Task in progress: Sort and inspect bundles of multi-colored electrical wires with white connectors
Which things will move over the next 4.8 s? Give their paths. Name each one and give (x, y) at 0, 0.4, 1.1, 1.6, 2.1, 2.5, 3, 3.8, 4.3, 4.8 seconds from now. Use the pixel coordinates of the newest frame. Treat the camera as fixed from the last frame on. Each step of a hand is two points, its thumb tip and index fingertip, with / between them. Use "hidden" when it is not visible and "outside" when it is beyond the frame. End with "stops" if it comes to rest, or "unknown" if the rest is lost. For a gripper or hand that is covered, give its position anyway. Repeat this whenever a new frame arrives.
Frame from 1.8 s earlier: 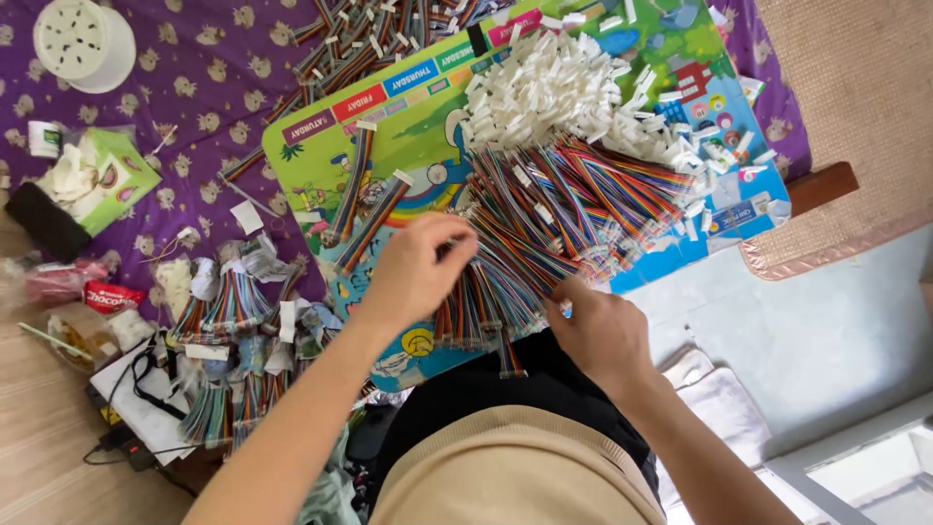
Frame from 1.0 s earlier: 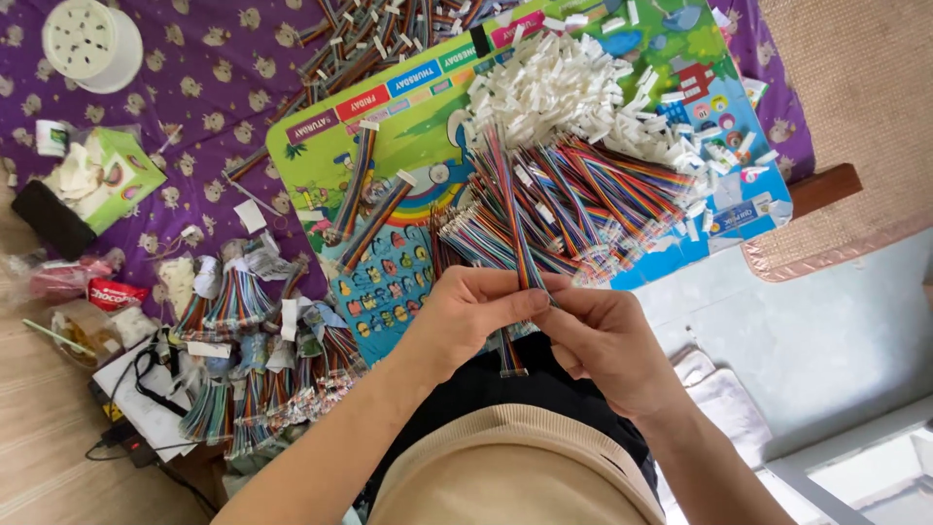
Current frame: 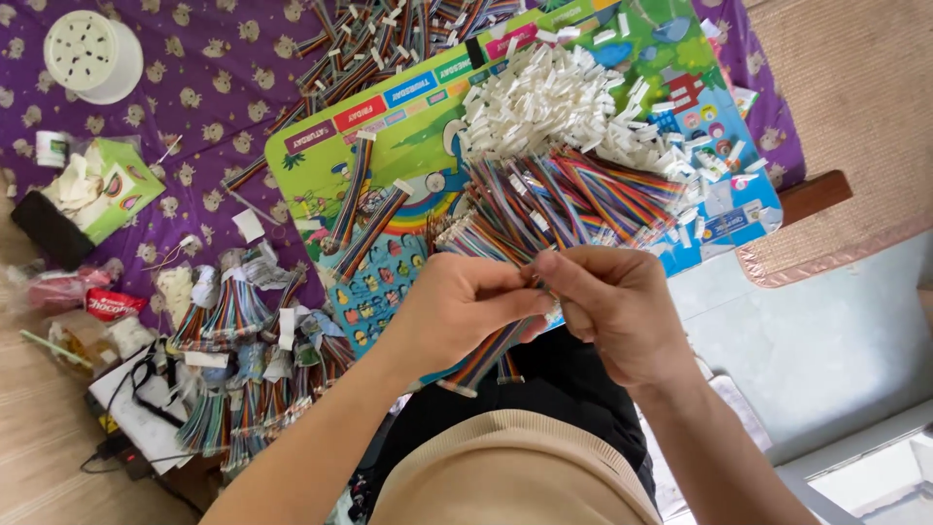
rainbow ribbon cable: (493, 347) (493, 337) (493, 326) (487, 327) (473, 362) (470, 363) (437, 368) stops
white plastic connector: hidden hidden hidden hidden (568, 338) (554, 334) (535, 326) (526, 338) (529, 345) (527, 348)
left hand: (553, 304)/(544, 322) (536, 305)/(544, 306) (528, 302)/(537, 309) (524, 299)/(533, 302) (520, 350)/(525, 349) (519, 352)/(523, 354) (506, 373)/(512, 372) stops
right hand: (543, 257)/(530, 275) (561, 260)/(529, 279) (549, 274)/(533, 280) (552, 275)/(527, 287) (538, 299)/(521, 272) (528, 320)/(515, 316) (545, 343)/(527, 323) (539, 358)/(520, 329) (534, 359)/(523, 336) (532, 360)/(522, 339)

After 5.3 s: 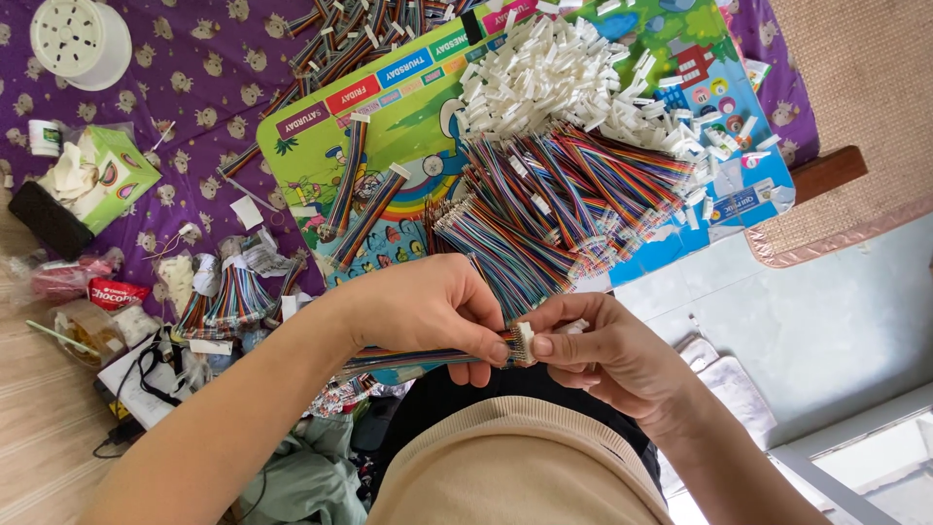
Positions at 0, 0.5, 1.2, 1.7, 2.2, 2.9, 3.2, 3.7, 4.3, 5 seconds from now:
rainbow ribbon cable: (427, 356) (448, 332) (447, 327) (369, 221) stops
rainbow ribbon cable: hidden hidden hidden hidden (537, 225) (522, 218) (483, 269) (484, 335) (505, 300) (479, 326)
white plastic connector: (525, 343) (532, 312) (522, 306) (381, 163) (373, 154) stops
left hand: (505, 360)/(515, 366) (507, 327)/(515, 357) (503, 308)/(489, 338) (426, 226)/(406, 185) (533, 290)/(554, 260) (547, 288)/(556, 280) (458, 187)/(480, 183) (541, 298)/(547, 304) (532, 291)/(544, 290) (531, 292)/(536, 296)
right hand: (532, 351)/(526, 332) (532, 326)/(531, 309) (515, 313)/(515, 296) (544, 286)/(570, 268) (580, 276)/(598, 308) (535, 316)/(524, 320) (519, 348)/(528, 379) (553, 242)/(522, 265) (553, 257)/(536, 258) (554, 249)/(524, 255)

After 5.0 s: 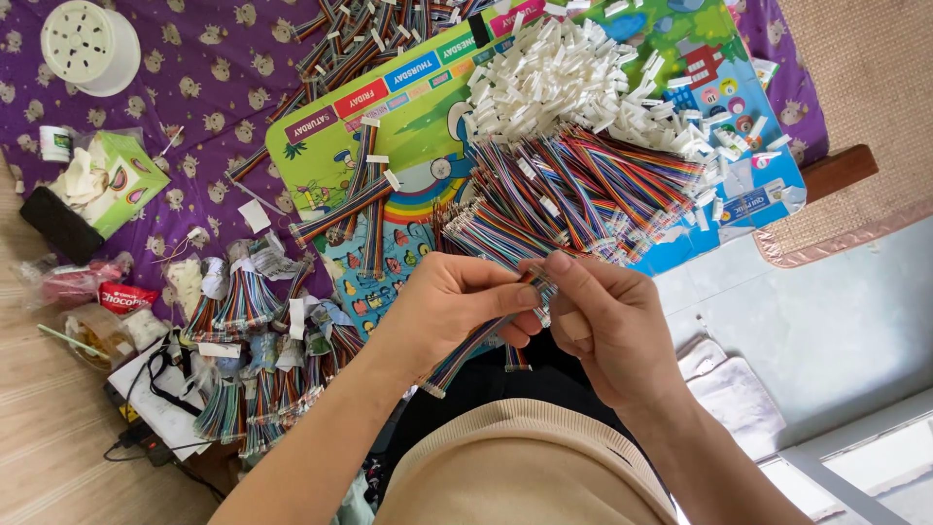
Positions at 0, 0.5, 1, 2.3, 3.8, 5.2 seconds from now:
rainbow ribbon cable: (481, 332) (482, 314) (490, 349) (460, 354) (453, 338) (478, 311)
white plastic connector: hidden (550, 281) (543, 324) (549, 321) (537, 320) (548, 296)
left hand: (534, 298)/(538, 303) (523, 296)/(534, 301) (542, 364)/(547, 368) (524, 343)/(527, 356) (519, 329)/(516, 355) (528, 298)/(518, 318)
right hand: (556, 255)/(527, 261) (557, 297)/(537, 264) (549, 320)/(538, 273) (559, 333)/(542, 310) (535, 332)/(535, 318) (538, 305)/(542, 288)

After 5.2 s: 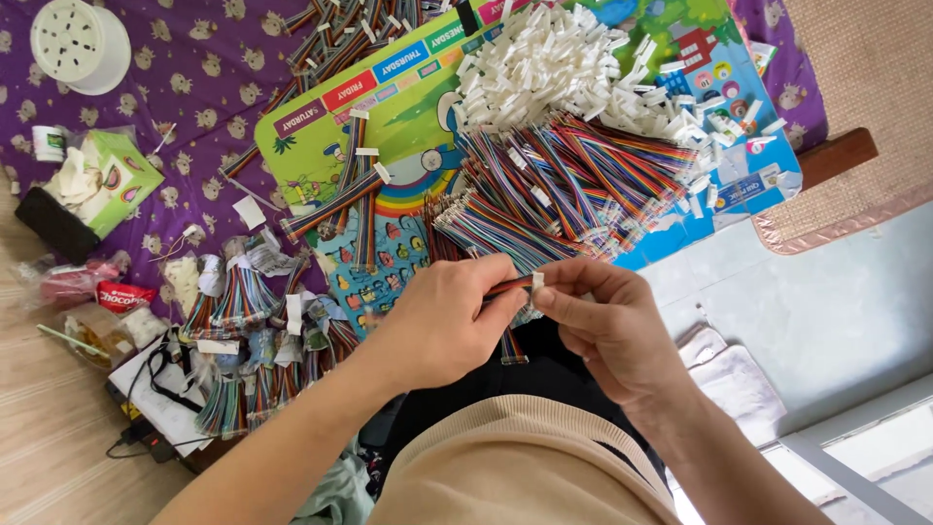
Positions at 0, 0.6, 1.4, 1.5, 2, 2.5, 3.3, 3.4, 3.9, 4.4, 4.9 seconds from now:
rainbow ribbon cable: (466, 302) (349, 206) stops
rainbow ribbon cable: hidden hidden (555, 217) (540, 222) (504, 223) (482, 256) (502, 336) (496, 339) (491, 340) (468, 344) (473, 329)
white plastic connector: (536, 286) (368, 149) stops
left hand: (519, 288)/(508, 308) (460, 240)/(457, 211) (554, 254)/(568, 248) (546, 262)/(559, 266) (549, 298)/(581, 280) (461, 182)/(487, 171) (543, 309)/(554, 303) (541, 308)/(547, 307) (539, 302)/(546, 304) (537, 296)/(537, 304) (522, 286)/(534, 286)
right hand: (529, 296)/(534, 279) (555, 286)/(584, 248) (552, 284)/(557, 311) (560, 289)/(550, 314) (545, 308)/(563, 348) (518, 349)/(501, 366) (561, 250)/(541, 264) (551, 246)/(526, 270) (559, 257)/(540, 259) (549, 253)/(524, 251) (539, 279)/(519, 243)

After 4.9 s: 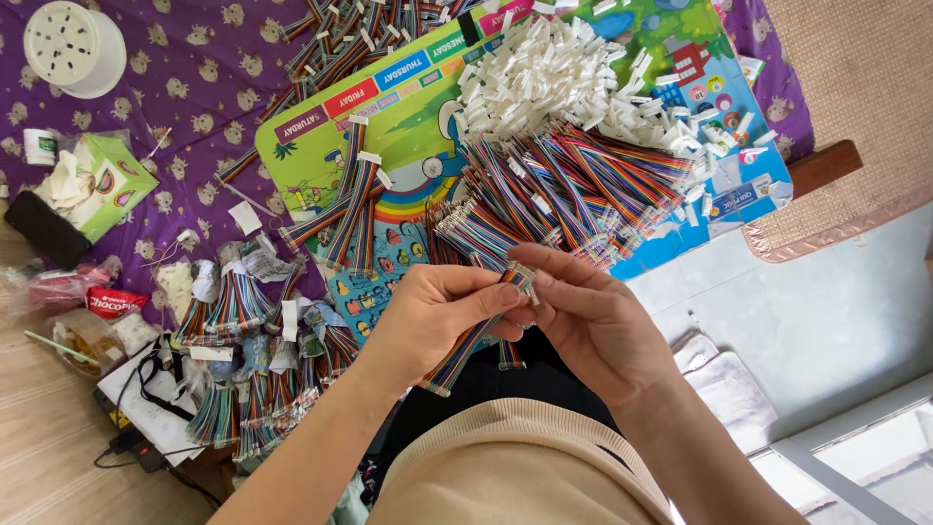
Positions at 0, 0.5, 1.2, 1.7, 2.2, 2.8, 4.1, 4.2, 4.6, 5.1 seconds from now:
rainbow ribbon cable: (471, 335) (479, 340) (445, 352) (441, 349) (442, 349) (443, 349) (453, 350) stops
left hand: (520, 292)/(531, 293) (524, 319)/(532, 323) (515, 352)/(516, 358) (512, 344)/(515, 356) (512, 350)/(518, 359) (512, 352)/(517, 361) (512, 348)/(520, 362) (514, 348)/(524, 361) (517, 353)/(529, 364) (523, 347)/(527, 368)
right hand: (536, 286)/(516, 250) (533, 317)/(513, 300) (556, 336)/(535, 307) (545, 335)/(531, 313) (541, 337)/(532, 320) (545, 339)/(534, 327) (543, 351)/(536, 336) (543, 351)/(538, 336) (545, 352)/(541, 339) (540, 340)/(535, 330)

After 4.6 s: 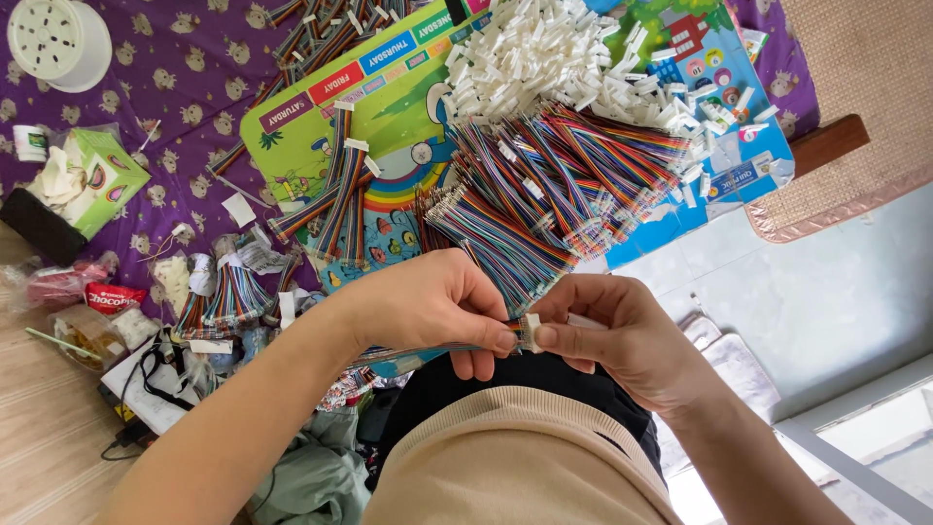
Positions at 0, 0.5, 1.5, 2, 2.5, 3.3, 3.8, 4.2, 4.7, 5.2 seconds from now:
rainbow ribbon cable: (440, 344) (438, 343) (447, 327) (443, 326) (351, 208) (344, 202) stops
rainbow ribbon cable: hidden hidden hidden hidden hidden (521, 198) (484, 233) (492, 320) (490, 331) (482, 338)
white plastic connector: (531, 332) (529, 325) (528, 314) (524, 311) (355, 146) (343, 139) stops
left hand: (506, 342)/(519, 354) (512, 336)/(517, 358) (506, 314)/(494, 335) (502, 314)/(491, 340) (389, 193)/(376, 177) (527, 251)/(539, 247) (484, 188)/(505, 189) (547, 289)/(548, 286) (534, 300)/(547, 295) (535, 305)/(546, 302)
right hand: (535, 340)/(532, 328) (531, 329)/(526, 319) (528, 316)/(524, 302) (523, 313)/(522, 300) (562, 261)/(584, 251) (564, 270)/(536, 324) (518, 319)/(495, 333) (548, 228)/(526, 258) (553, 249)/(540, 281) (556, 246)/(525, 277)

